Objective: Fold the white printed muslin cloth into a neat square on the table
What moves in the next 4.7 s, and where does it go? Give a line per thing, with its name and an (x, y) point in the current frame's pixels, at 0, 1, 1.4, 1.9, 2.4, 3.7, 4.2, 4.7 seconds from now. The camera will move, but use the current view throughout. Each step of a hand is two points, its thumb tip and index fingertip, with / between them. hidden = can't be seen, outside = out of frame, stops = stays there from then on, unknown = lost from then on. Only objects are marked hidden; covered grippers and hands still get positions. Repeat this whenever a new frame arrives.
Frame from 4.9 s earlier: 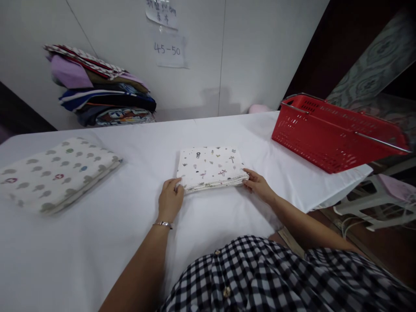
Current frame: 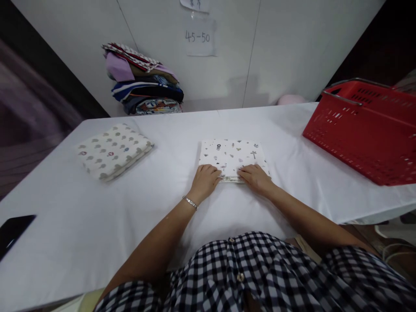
left hand: (221, 178)/(222, 176) (220, 180)/(222, 178) (220, 180)/(222, 177) (222, 184)/(221, 178) (217, 180)/(221, 178) (222, 182)/(224, 172) (217, 182)/(221, 176) (203, 173)/(201, 174)
right hand: (241, 177)/(237, 176) (242, 180)/(237, 179) (243, 178)/(236, 176) (241, 184)/(237, 178) (242, 180)/(236, 178) (240, 180)/(235, 178) (266, 184)/(257, 180) (262, 172)/(264, 161)

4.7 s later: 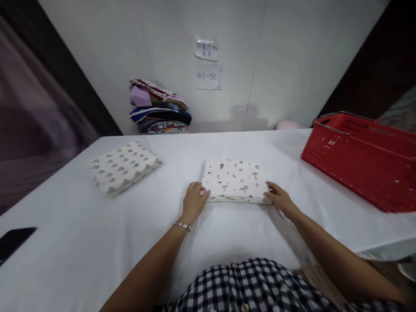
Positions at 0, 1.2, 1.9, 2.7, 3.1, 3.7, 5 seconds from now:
left hand: (208, 191)/(206, 192) (213, 202)/(217, 202) (214, 209)/(214, 212) stops
right hand: (265, 193)/(266, 182) (221, 214)/(216, 199) (218, 209)/(214, 205) (219, 205)/(216, 206) stops

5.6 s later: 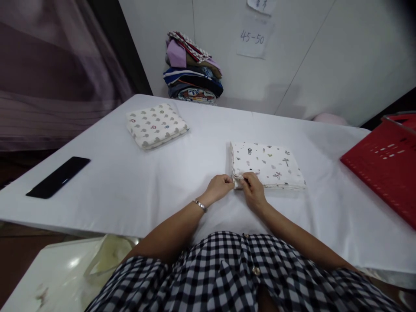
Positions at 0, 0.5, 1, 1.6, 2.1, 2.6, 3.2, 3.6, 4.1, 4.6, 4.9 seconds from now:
right hand: (242, 180)/(240, 180) (241, 182)/(238, 180) (244, 180)/(242, 178) (241, 184)/(240, 178) (246, 179)/(244, 177) (249, 179)/(247, 176) (243, 185)/(240, 181) (243, 185)/(239, 179) (245, 187)/(238, 179) (247, 182)/(245, 176) (248, 182)/(246, 175)

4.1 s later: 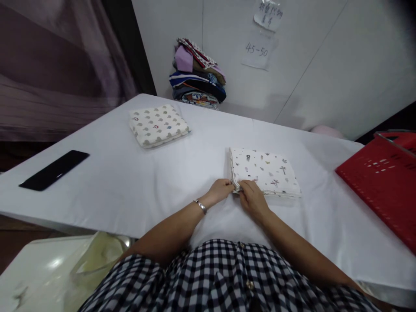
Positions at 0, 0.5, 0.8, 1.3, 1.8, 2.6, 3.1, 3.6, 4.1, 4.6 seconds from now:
left hand: (233, 188)/(231, 192) (231, 184)/(231, 188) (235, 188)/(229, 190) (235, 187)/(231, 189) (240, 186)/(234, 183) (236, 187)/(232, 183) (238, 186)/(230, 181) stops
right hand: (242, 192)/(236, 184) (245, 187)/(243, 181) (246, 187)/(244, 180) (246, 186)/(246, 180) (243, 189)/(241, 183) (242, 190)/(240, 186) (248, 193)/(244, 186) (282, 176)/(277, 175) (246, 160)/(246, 151) (251, 148)/(255, 154)

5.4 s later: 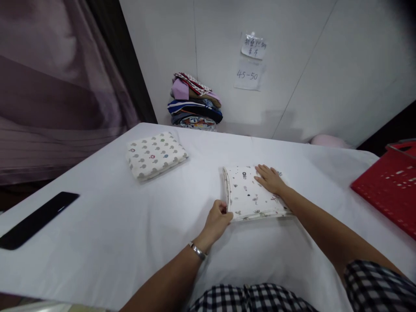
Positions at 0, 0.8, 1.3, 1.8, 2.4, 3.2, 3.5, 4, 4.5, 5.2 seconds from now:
white muslin cloth with small flamingo and palm prints: (256, 191) (260, 191) (263, 194) (266, 202) (269, 208) (269, 209) (273, 212) stops
left hand: (231, 214)/(228, 208) (232, 214)/(228, 207) (235, 212)/(228, 206) (224, 201)/(221, 199) (222, 200)/(223, 189) (219, 198)/(226, 192) (224, 205)/(233, 195) (226, 207)/(235, 201) (237, 214)/(243, 215) (236, 218)/(247, 218)
right hand: (255, 177)/(253, 168) (275, 183)/(275, 175) (237, 225)/(232, 206) (262, 234)/(255, 220) (271, 248)/(266, 234) (270, 252)/(263, 243) (272, 254)/(261, 242) stops

